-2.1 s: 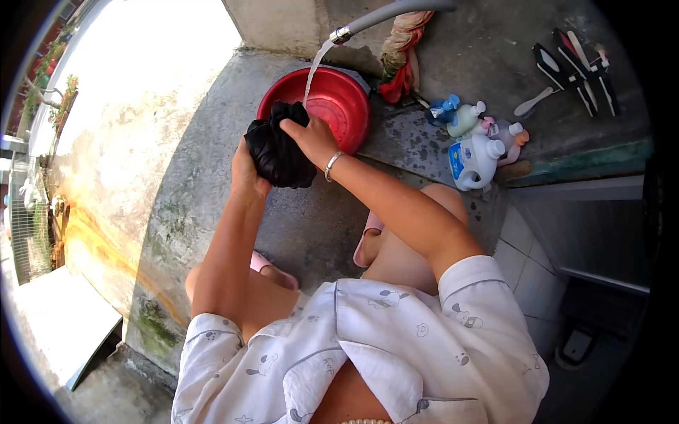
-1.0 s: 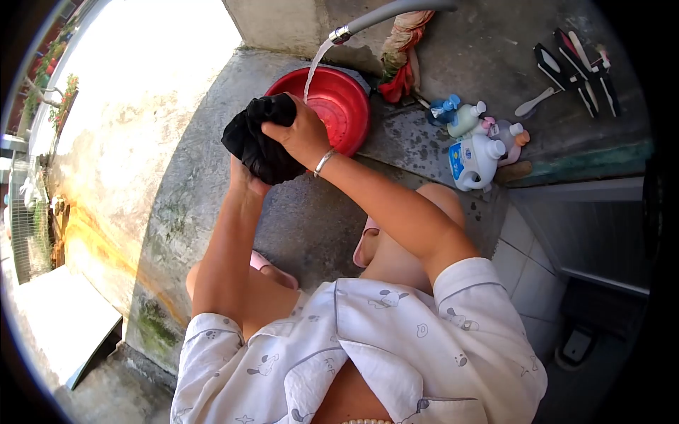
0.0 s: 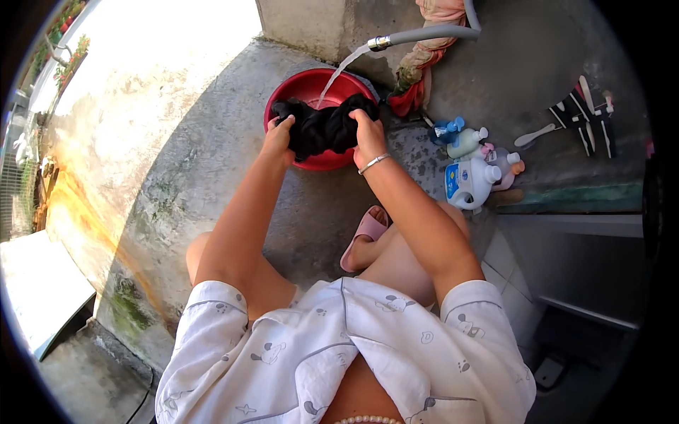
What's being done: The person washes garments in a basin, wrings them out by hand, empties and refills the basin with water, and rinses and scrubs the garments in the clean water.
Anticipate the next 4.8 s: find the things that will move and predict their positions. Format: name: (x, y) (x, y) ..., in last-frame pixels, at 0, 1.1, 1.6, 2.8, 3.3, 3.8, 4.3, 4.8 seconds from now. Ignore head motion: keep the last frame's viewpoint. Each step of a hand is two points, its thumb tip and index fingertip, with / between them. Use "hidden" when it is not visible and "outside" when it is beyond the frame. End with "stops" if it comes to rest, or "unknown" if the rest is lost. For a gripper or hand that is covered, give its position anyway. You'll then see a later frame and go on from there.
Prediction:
black garment: (323, 128) (287, 115) (270, 112) (276, 124) (275, 124) (283, 145) (300, 143) (303, 143)
left hand: (293, 112)/(289, 109) (204, 90)/(226, 78) (275, 108)/(272, 99) (243, 110)/(244, 107) (231, 113)/(233, 104) (250, 131)/(259, 124) (264, 127)/(281, 125) (250, 120)/(268, 116)
right hand: (352, 109)/(353, 106) (328, 93)/(321, 85) (253, 109)/(255, 82) (323, 135)/(321, 118) (338, 122)/(335, 109) (304, 130)/(297, 133) (266, 174)/(278, 165) (264, 148)/(264, 132)

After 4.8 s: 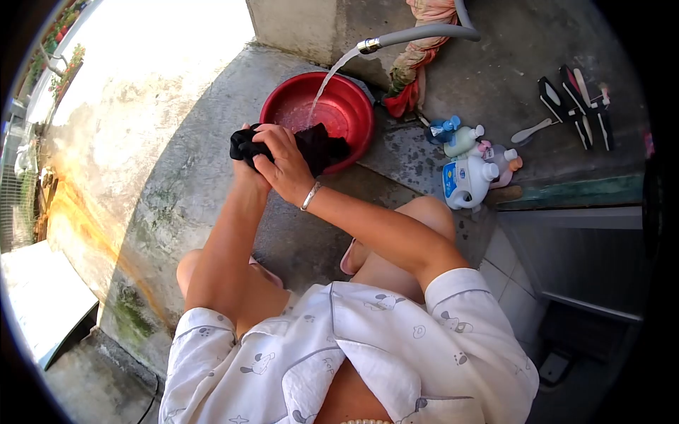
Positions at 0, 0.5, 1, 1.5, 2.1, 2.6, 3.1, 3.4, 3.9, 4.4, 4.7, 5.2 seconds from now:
black garment: (297, 147) (259, 136) (267, 139) (271, 139) (267, 141) (270, 145) (273, 150) (279, 140) (298, 137) (292, 141) (279, 156) (257, 205)
red plastic basin: (317, 121) (317, 121) (317, 121) (317, 121) (317, 121) (317, 121) (317, 121) (317, 121) (315, 121) (320, 127) (306, 142) (276, 183)
left hand: (244, 126)/(262, 122) (240, 114)/(255, 107) (220, 110)/(230, 104) (220, 109)/(239, 102) (222, 115)/(237, 108) (227, 119)/(241, 114) (229, 125)/(246, 118) (238, 109)/(257, 101) (280, 127)/(275, 118) (272, 141)/(268, 136) (257, 160)/(254, 154) (234, 215)/(235, 208)
right hand: (258, 154)/(257, 138) (273, 126)/(280, 108) (487, 52)/(478, 44) unknown

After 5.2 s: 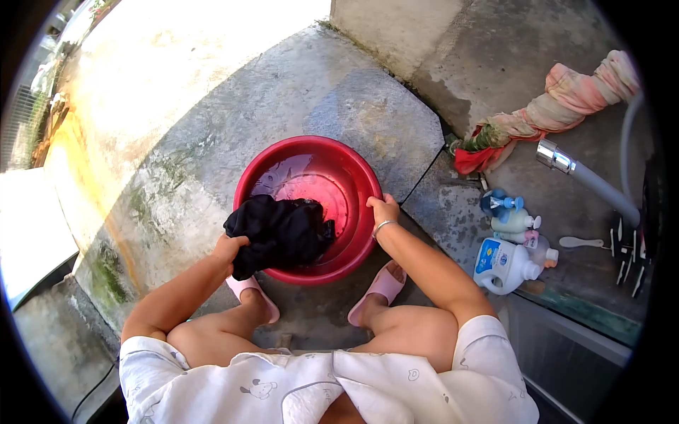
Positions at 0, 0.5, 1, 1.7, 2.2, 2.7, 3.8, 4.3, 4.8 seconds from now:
black garment: (278, 233) (282, 240) (286, 260) (303, 295) (292, 303) (284, 316) (305, 217) (309, 214) (303, 221)
left hand: (248, 239)/(251, 227) (247, 247)/(250, 243) (277, 246)/(275, 245) (307, 257)/(308, 254) (303, 270)/(305, 265) (286, 300)/(288, 290) (305, 222)/(293, 191) (303, 214)/(295, 195) (282, 190)/(273, 191)
right hand: (369, 198)/(371, 193) (368, 200)/(373, 196) (310, 226)/(308, 213) (240, 337)/(250, 324) (235, 357)/(246, 347) (272, 352)/(262, 328) (311, 217)/(311, 187) (314, 203)/(310, 191) (293, 208)/(297, 191)

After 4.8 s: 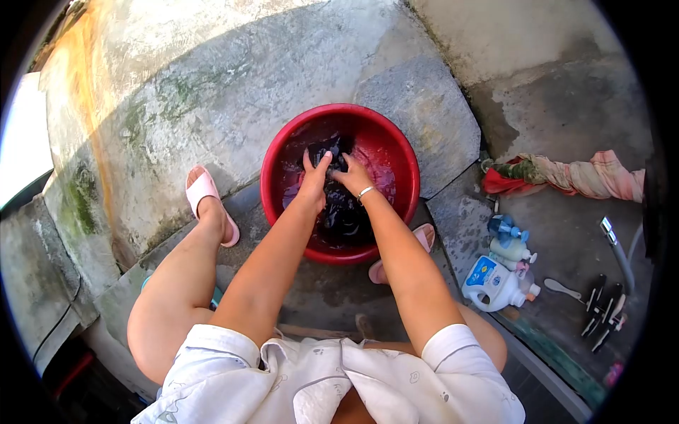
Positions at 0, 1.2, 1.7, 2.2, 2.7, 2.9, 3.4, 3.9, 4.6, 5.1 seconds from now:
black garment: (335, 191) (341, 186) (340, 175) (332, 186) (338, 195) (350, 202) (338, 171) (332, 156) (336, 180) (358, 188)
left hand: (328, 151)/(309, 148) (334, 195)/(339, 160) (331, 183)/(331, 162) (307, 171)/(317, 174) (327, 182)/(334, 177) (355, 188)/(345, 179) (343, 205)/(350, 184) (332, 192)/(336, 167) (316, 158)/(328, 172) (354, 171)/(342, 171)
right hand: (328, 174)/(335, 157) (355, 189)/(367, 157) (350, 188)/(346, 183) (330, 194)/(332, 189) (361, 185)/(363, 182) (377, 190)/(382, 187) (352, 177)/(361, 158) (344, 161)/(352, 150) (308, 197)/(325, 190) (389, 168)/(388, 181)

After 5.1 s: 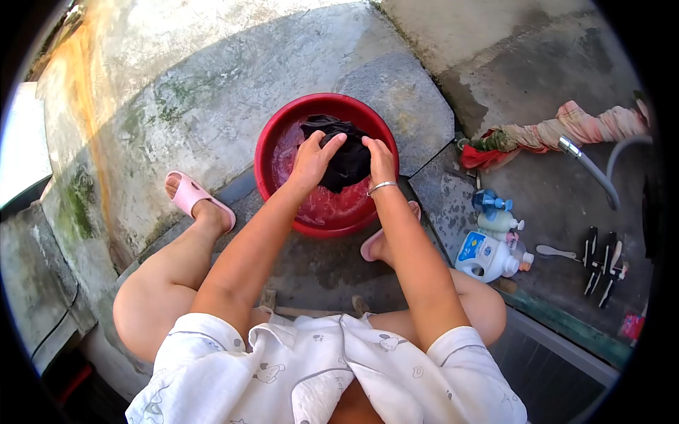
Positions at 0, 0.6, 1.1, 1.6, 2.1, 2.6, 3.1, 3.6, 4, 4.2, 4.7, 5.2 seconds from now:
black garment: (342, 155) (331, 153) (326, 155) (319, 165) (335, 158) (327, 161) (319, 156) (333, 166) (341, 173) (338, 178) (330, 174) (330, 179)
left hand: (337, 138)/(327, 142) (328, 170)/(324, 141) (322, 148)/(317, 136) (320, 141)/(327, 147) (314, 127)/(306, 118) (319, 175)/(313, 143) (300, 155)/(292, 149) (340, 169)/(349, 173) (345, 184)/(330, 173) (329, 172)/(332, 166) (317, 166)/(327, 174) (276, 152)/(288, 156)
right hand: (367, 136)/(368, 148) (342, 171)/(347, 143) (339, 152)/(340, 152) (306, 137)/(314, 149) (367, 136)/(371, 135) (333, 171)/(334, 145) (332, 176)/(331, 157) (356, 155)/(340, 163) (360, 150)/(361, 153) (355, 139)/(354, 143) (347, 165)/(350, 168) (386, 163)/(382, 166)

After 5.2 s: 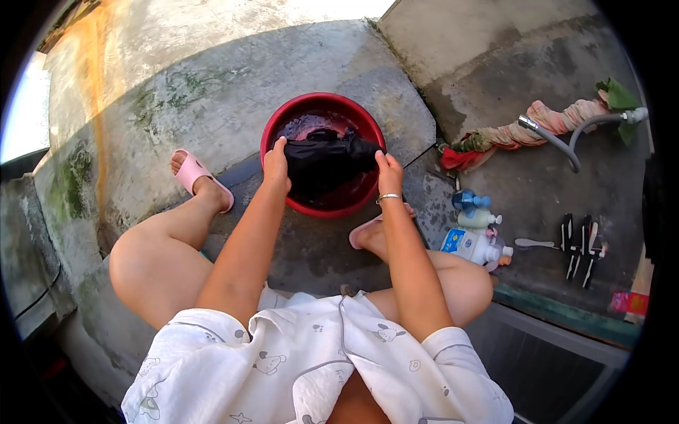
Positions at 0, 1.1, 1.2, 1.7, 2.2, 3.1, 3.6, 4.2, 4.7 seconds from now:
black garment: (329, 161) (320, 177) (319, 177) (346, 149) (345, 153) (322, 158) (326, 146) (327, 138) (329, 144)
left hand: (285, 133)/(293, 139) (274, 151)/(268, 151) (274, 140)/(267, 143) (288, 76)/(297, 72) (317, 101)/(328, 104) (319, 149)/(315, 131) (312, 140)/(308, 120) (324, 130)/(330, 135) (314, 123)/(298, 123)
right hand: (378, 150)/(374, 153) (370, 175)/(366, 175) (360, 181)/(364, 181) (433, 142)/(428, 144) (396, 133)/(390, 136) (325, 158)/(328, 141) (339, 143)/(348, 128) (306, 132)/(317, 132) (355, 126)/(362, 126)

